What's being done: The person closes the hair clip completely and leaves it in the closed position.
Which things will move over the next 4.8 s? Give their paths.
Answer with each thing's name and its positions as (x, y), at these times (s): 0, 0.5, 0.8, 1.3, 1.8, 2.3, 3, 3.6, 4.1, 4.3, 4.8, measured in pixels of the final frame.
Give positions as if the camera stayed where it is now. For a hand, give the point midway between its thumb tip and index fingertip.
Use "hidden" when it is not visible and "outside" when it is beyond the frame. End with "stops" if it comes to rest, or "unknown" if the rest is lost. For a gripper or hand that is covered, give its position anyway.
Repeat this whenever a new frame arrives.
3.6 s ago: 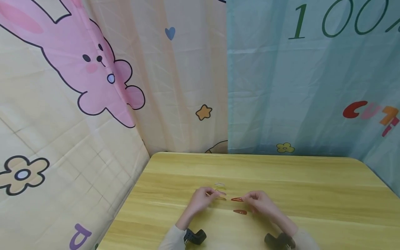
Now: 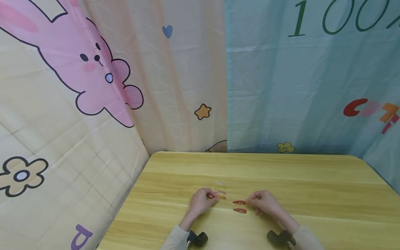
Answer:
orange snap hair clip: (220, 197) (221, 197) (221, 197) (224, 195) (230, 196) (230, 197) (230, 200) (233, 199) stops
left hand: (216, 200) (216, 201) (216, 200) (219, 199) (225, 200) (227, 202) (228, 203) (227, 201) (229, 198) stops
right hand: (246, 204) (246, 203) (246, 203) (244, 202) (235, 198) (233, 202) (234, 203) (235, 199) stops

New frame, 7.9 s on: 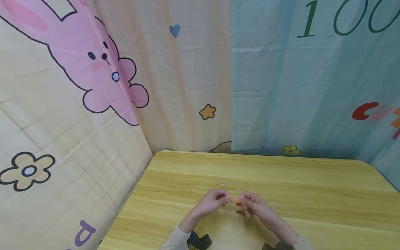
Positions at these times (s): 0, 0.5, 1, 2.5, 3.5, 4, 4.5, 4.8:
orange snap hair clip: (236, 200) (234, 200) (235, 201) (243, 195) stops
left hand: (230, 201) (230, 201) (230, 202) (224, 199) (223, 198) (219, 194) (220, 197) (219, 197)
right hand: (238, 202) (237, 203) (238, 202) (246, 197) (249, 198) stops

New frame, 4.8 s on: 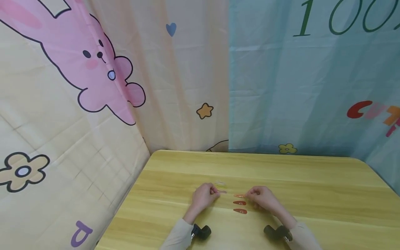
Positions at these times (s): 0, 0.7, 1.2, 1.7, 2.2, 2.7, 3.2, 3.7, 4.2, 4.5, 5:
pink snap hair clip: (221, 192) (222, 192) (226, 189) (228, 187) (232, 189) (232, 189) (234, 188) (235, 188) (236, 191) (236, 193) (234, 195)
left hand: (217, 196) (217, 196) (221, 193) (224, 191) (227, 193) (228, 193) (230, 192) (229, 190) (232, 193) (232, 195) (232, 197)
right hand: (245, 197) (243, 196) (242, 195) (240, 191) (237, 192) (237, 192) (239, 191) (239, 192) (239, 194) (239, 196) (238, 199)

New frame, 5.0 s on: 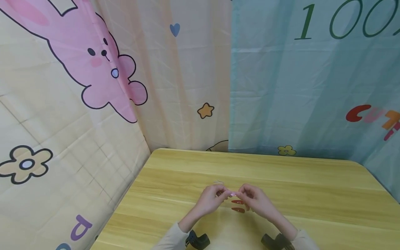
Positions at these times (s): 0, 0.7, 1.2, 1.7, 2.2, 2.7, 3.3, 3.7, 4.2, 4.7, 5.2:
pink snap hair clip: (233, 194) (232, 196) (232, 197) (232, 197) (232, 198) (233, 199) (233, 197) (236, 191) (239, 189) stops
left hand: (230, 196) (229, 197) (228, 197) (228, 198) (228, 199) (228, 200) (226, 201) (221, 203) (219, 203) stops
right hand: (236, 198) (236, 199) (236, 200) (236, 201) (236, 201) (236, 202) (237, 198) (240, 192) (242, 189) stops

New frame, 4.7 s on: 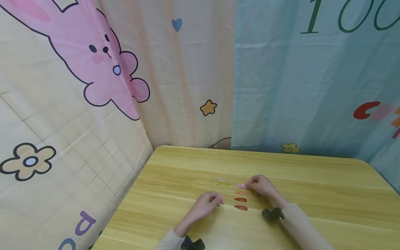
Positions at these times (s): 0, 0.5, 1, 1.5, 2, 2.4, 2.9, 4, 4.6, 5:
left hand: (221, 201) (221, 202) (218, 194) (218, 188) (218, 187) stops
right hand: (246, 187) (246, 187) (248, 189) (249, 192) (249, 194) stops

